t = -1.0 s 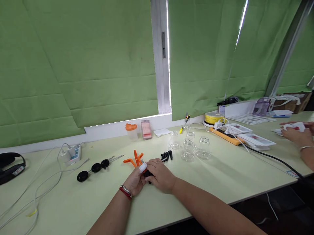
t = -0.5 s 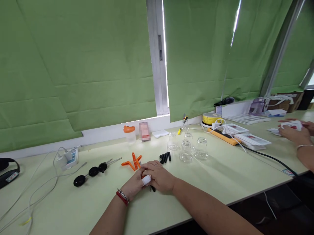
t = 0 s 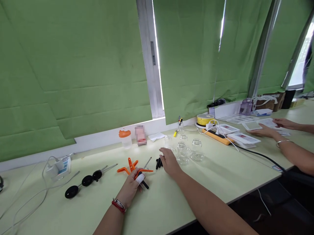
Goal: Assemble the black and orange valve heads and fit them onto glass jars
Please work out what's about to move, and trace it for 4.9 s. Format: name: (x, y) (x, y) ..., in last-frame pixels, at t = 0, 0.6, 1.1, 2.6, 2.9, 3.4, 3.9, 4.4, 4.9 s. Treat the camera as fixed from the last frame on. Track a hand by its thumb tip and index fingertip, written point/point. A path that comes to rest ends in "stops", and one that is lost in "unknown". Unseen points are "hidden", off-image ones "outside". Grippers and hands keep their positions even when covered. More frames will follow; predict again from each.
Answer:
black plastic spout tube: (166, 159) (167, 157) (159, 159) (148, 175) stops
left hand: (145, 173)/(146, 170) (141, 169)/(142, 170) (136, 167)/(137, 168) (138, 169)/(138, 168) (142, 174)/(138, 169) (143, 176)/(138, 169) stops
right hand: (161, 156)/(158, 151) (169, 162)/(167, 160) (162, 162)/(158, 158) (150, 177)/(149, 176) (149, 178)/(149, 177) (149, 179)/(149, 178) (150, 179)/(147, 177) (150, 179)/(146, 176) (150, 179)/(142, 176)

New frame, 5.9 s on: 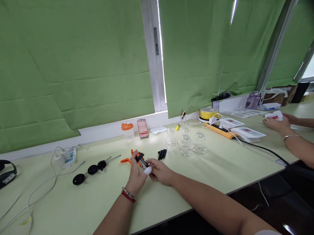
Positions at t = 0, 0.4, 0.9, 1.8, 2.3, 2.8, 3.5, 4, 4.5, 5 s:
black valve head with metal rod and orange lever: (139, 157) (142, 156) (144, 157) (144, 162) (146, 162) (147, 163) (139, 168) (146, 179) stops
black plastic spout tube: (145, 164) (147, 165) (150, 169) (149, 171) (153, 174) (153, 174) (132, 164) (142, 170) stops
small metal screw: hidden hidden hidden hidden hidden hidden hidden (154, 167) (147, 165) (147, 168)
left hand: (149, 167)/(139, 152) (154, 175)/(141, 149) (154, 177)/(143, 151) (155, 177)/(147, 156) (156, 181)/(147, 155) (156, 178)/(149, 156) (130, 157)/(138, 158) (143, 162)/(149, 166) (144, 163)/(151, 166) (145, 163)/(151, 169)
right hand: (147, 169)/(144, 166) (148, 166)/(145, 165) (149, 165)/(147, 169) (147, 166)/(146, 171) (146, 170)/(148, 174) (146, 169)/(148, 172) (154, 164)/(154, 167) (155, 170)/(154, 172) (149, 166)/(148, 166) (147, 169)/(147, 168)

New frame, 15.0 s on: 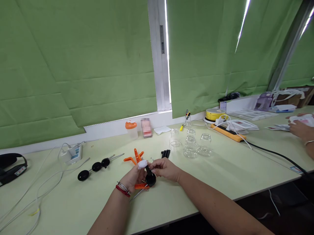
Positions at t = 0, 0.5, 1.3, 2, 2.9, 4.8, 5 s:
black valve head with metal rod and orange lever: (151, 180) (150, 179) (143, 155) (140, 161) (136, 159) (151, 145) (151, 144)
black plastic spout tube: (148, 170) (146, 169) (131, 160) (140, 179) (148, 170) (158, 147) (160, 147)
left hand: (148, 161)/(156, 166) (146, 160)/(155, 165) (122, 159)/(138, 148) (145, 161)/(144, 159) (143, 161)/(140, 156) (134, 161)/(130, 158) (120, 160)/(117, 157)
right hand: (151, 172)/(150, 171) (151, 173)/(149, 169) (150, 172)/(153, 175) (158, 154)/(159, 154) (151, 175)/(157, 177) (163, 149)/(161, 149) (158, 156)/(156, 156)

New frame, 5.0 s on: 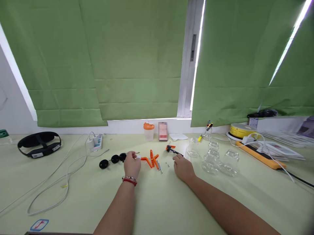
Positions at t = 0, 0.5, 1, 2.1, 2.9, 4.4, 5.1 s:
black valve head with metal rod: (123, 157) (124, 156) (126, 156) hidden (157, 156) (159, 168) (156, 163)
orange plastic lever: (156, 159) (156, 159) (156, 159) (173, 151) (169, 157) (167, 166) (163, 160)
left hand: (140, 157)/(137, 153) (130, 161)/(126, 158) (127, 161)/(128, 160) unknown
right hand: (176, 162)/(174, 161) (171, 167)/(169, 169) (168, 166)/(167, 168) (176, 155)/(179, 161) (175, 163)/(176, 168) (172, 171)/(178, 174) (171, 167)/(167, 168)

